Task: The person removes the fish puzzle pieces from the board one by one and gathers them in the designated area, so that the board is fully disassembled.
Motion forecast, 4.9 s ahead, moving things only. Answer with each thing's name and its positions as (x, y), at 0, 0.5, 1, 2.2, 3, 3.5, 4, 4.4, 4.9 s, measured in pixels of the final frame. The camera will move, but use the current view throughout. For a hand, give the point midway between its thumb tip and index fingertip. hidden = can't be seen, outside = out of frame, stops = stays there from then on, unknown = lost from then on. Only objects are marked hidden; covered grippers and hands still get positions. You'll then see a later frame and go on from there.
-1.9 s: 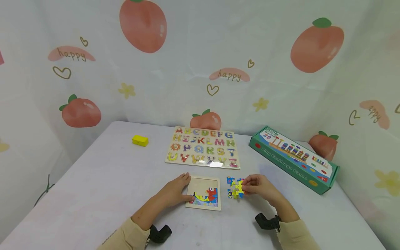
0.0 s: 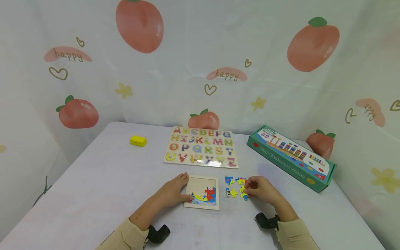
red puzzle piece with an eye: (211, 192) (211, 192) (211, 192) (210, 193) (210, 192) (210, 193) (214, 188) (231, 187) (251, 192)
right hand: (243, 192) (242, 193) (240, 192) (211, 194) (210, 192) (212, 193) (214, 190) (231, 187) (253, 191)

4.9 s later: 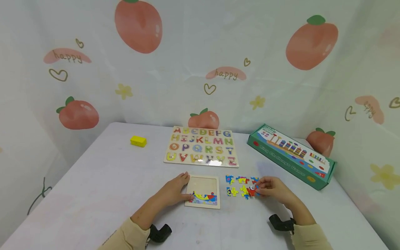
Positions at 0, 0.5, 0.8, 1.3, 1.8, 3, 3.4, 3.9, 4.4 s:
right hand: (254, 190) (258, 192) (259, 192) (260, 192) (260, 193) (193, 197) (193, 198) (193, 198) (195, 193)

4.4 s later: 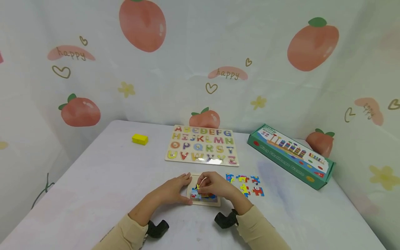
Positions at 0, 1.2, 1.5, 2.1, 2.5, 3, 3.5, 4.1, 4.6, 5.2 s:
blue corner puzzle piece with yellow tab: (196, 192) (233, 207) stops
right hand: (196, 190) (233, 205) (233, 206) (232, 206) (233, 207) (221, 194) (202, 197) (203, 198) (203, 198) (204, 196)

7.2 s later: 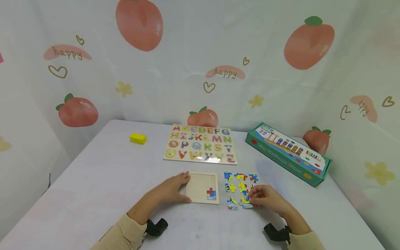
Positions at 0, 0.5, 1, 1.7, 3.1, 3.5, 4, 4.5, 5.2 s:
red and blue corner puzzle piece: (211, 195) (211, 195) (211, 195) (211, 195) (211, 195) (211, 195) (212, 195) (218, 193) (248, 194)
right hand: (247, 201) (246, 203) (245, 204) (244, 204) (207, 190) (209, 195) (210, 192) (217, 189) (248, 193)

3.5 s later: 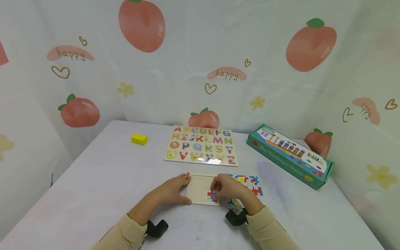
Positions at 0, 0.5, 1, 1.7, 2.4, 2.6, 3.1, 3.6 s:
red and blue corner puzzle piece: (212, 197) (212, 196) (218, 195) (249, 196) (262, 205) stops
right hand: (210, 196) (210, 193) (217, 190) (248, 194) (262, 203) stops

